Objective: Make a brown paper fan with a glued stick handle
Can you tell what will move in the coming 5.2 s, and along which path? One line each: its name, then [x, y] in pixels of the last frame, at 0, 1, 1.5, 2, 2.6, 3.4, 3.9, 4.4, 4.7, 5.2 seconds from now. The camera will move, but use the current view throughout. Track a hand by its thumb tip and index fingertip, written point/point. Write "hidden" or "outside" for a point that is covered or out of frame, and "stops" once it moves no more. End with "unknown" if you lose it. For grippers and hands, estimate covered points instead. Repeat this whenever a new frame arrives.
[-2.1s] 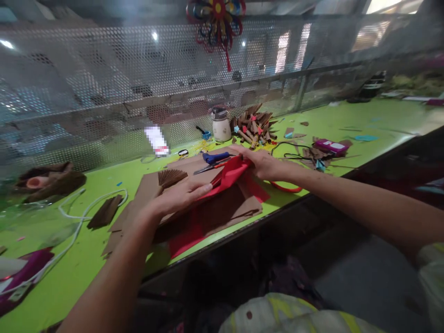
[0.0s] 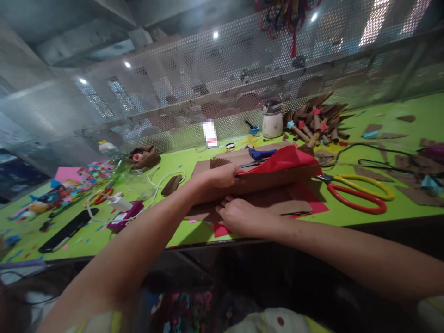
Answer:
stack of brown and red paper sheets: [251, 178] [260, 179] [246, 186] [241, 198] stops
brown paper sheet: [205, 213] [222, 234] [276, 221] [256, 148] [244, 156] [252, 170] [251, 164] [248, 161] [248, 161] [243, 159]
left hand: [247, 182]/[245, 184] [245, 191]/[245, 193] [251, 230]/[260, 209] [238, 155]/[251, 178] [232, 157]/[248, 161] [254, 169]/[260, 170] [251, 164]/[259, 166] [249, 162]/[254, 159] [252, 164]/[255, 161] [251, 164]/[253, 165]
right hand: [222, 221]/[219, 213] [257, 245]/[249, 250] [326, 214]/[312, 203] [273, 134]/[269, 139] [245, 178]/[238, 180] [253, 160]/[254, 161] [255, 153]/[253, 151] [252, 159]/[249, 165] [253, 157]/[251, 165] [249, 158]/[251, 168]

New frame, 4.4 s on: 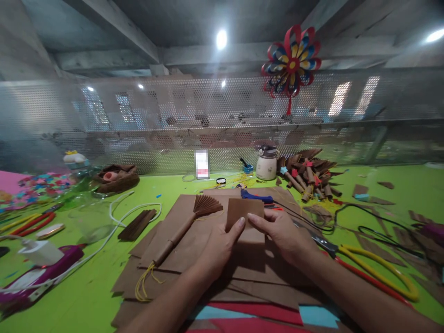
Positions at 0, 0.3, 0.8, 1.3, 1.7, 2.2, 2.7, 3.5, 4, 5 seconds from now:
brown paper sheet: [246, 218] [246, 217] [240, 215] [237, 211] [239, 208] [240, 207] [238, 206] [238, 204] [235, 206] [241, 207]
left hand: [248, 221]/[252, 214] [251, 224]/[253, 216] [249, 223]/[250, 221] [245, 217]/[245, 230] [249, 224]/[249, 229] [250, 226]/[252, 240] [249, 229]/[252, 240] [244, 222]/[246, 233] [248, 228]/[248, 241] [250, 229]/[255, 245]
right hand: [251, 216]/[246, 221] [252, 215]/[248, 221] [249, 217]/[249, 227] [243, 233]/[245, 236] [244, 228]/[247, 232] [248, 224]/[252, 229] [246, 225]/[249, 231] [249, 221]/[250, 231] [249, 222]/[248, 237] [250, 224]/[251, 234]

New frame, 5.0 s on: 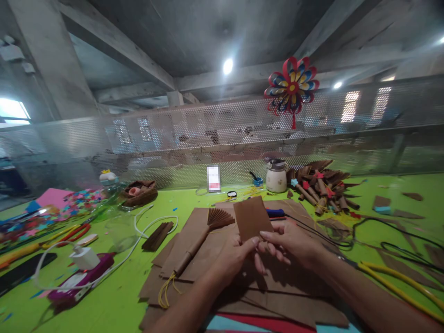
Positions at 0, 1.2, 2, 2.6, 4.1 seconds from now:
brown paper sheet: [252, 218] [257, 214] [266, 245] [249, 223] [236, 212]
left hand: [261, 238]/[267, 255] [260, 234]/[260, 242] [259, 234]/[261, 232] [244, 222]/[245, 218] [226, 211]/[229, 206]
right hand: [261, 234]/[264, 245] [261, 235]/[263, 241] [282, 247]/[290, 247] [412, 309]/[359, 257] unknown

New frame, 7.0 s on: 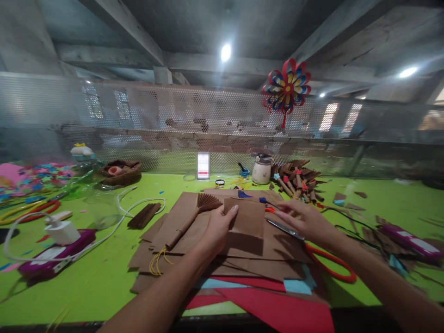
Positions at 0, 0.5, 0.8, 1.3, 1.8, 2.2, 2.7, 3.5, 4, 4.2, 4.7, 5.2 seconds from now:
brown paper sheet: [245, 217] [245, 226] [251, 237] [250, 220] [243, 224] [236, 207] [243, 215] [252, 226] [256, 230] [255, 233] [259, 234] [260, 235]
small brown paper piece: hidden hidden hidden hidden [256, 213] [270, 211] [274, 221] hidden hidden hidden hidden hidden
left hand: [240, 207]/[241, 204] [238, 208]/[245, 209] [244, 215]/[249, 215] [242, 212]/[247, 213] [241, 211]/[244, 215] [235, 205]/[232, 200] [242, 214]/[240, 204] [244, 213]/[247, 207] [244, 210]/[248, 212] [250, 213]/[251, 217] [254, 217]/[251, 227] [253, 219]/[252, 226]
right hand: [280, 217]/[275, 211] [247, 219]/[252, 224] [250, 225]/[245, 229] [256, 203]/[250, 207] [259, 201]/[257, 204] [269, 202]/[268, 189] [257, 203]/[255, 202] [254, 212]/[251, 208] [257, 213]/[256, 211] [256, 215]/[255, 214] [257, 215]/[257, 214] [259, 213]/[257, 211]

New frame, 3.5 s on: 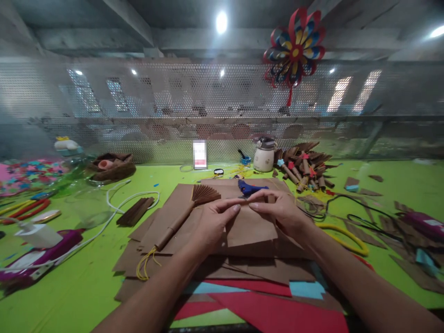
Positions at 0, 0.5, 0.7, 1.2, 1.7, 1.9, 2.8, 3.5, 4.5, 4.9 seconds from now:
brown paper sheet: [250, 224] [254, 229] [254, 232] [258, 234] [259, 234] [257, 234] [261, 240] [262, 240] [256, 238] [254, 235]
left hand: [241, 208]/[244, 201] [240, 206]/[245, 207] [248, 209]/[249, 213] [251, 214]/[248, 225] [251, 215]/[250, 223] [251, 216]/[252, 222] [254, 220]/[256, 226] [252, 219]/[255, 230] [251, 215]/[249, 229] [250, 217]/[257, 218]
right hand: [252, 207]/[250, 202] [256, 209]/[255, 206] [254, 211]/[253, 209] [256, 211]/[255, 209] [259, 208]/[256, 205] [257, 211]/[252, 206] [255, 218]/[255, 217] [259, 216]/[256, 215] [252, 211]/[257, 212] [250, 211]/[253, 214]

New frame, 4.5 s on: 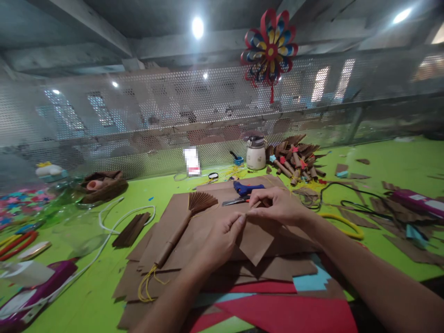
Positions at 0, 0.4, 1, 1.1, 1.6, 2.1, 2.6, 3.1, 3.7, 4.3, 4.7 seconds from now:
brown paper sheet: [255, 240] [253, 238] [255, 239] [257, 237] [259, 236] [260, 222] [257, 220] [260, 232] [256, 250] [253, 245] [250, 247]
left hand: [247, 218]/[248, 232] [247, 220]/[255, 220] [249, 219]/[251, 228] [248, 218]/[249, 229] [249, 218]/[246, 231] [246, 218]/[249, 229] [240, 214]/[240, 222] [244, 222]/[249, 224] [240, 218]/[243, 224] [242, 230]/[237, 241] [240, 232]/[243, 234]
right hand: [248, 214]/[253, 214] [246, 215]/[250, 216] [248, 209]/[252, 213] [251, 203]/[256, 209] [247, 212]/[252, 213] [254, 198]/[257, 202] [253, 195]/[255, 202] [256, 216]/[246, 211] [249, 230]/[255, 234] [257, 229]/[257, 232] [253, 231]/[248, 235]

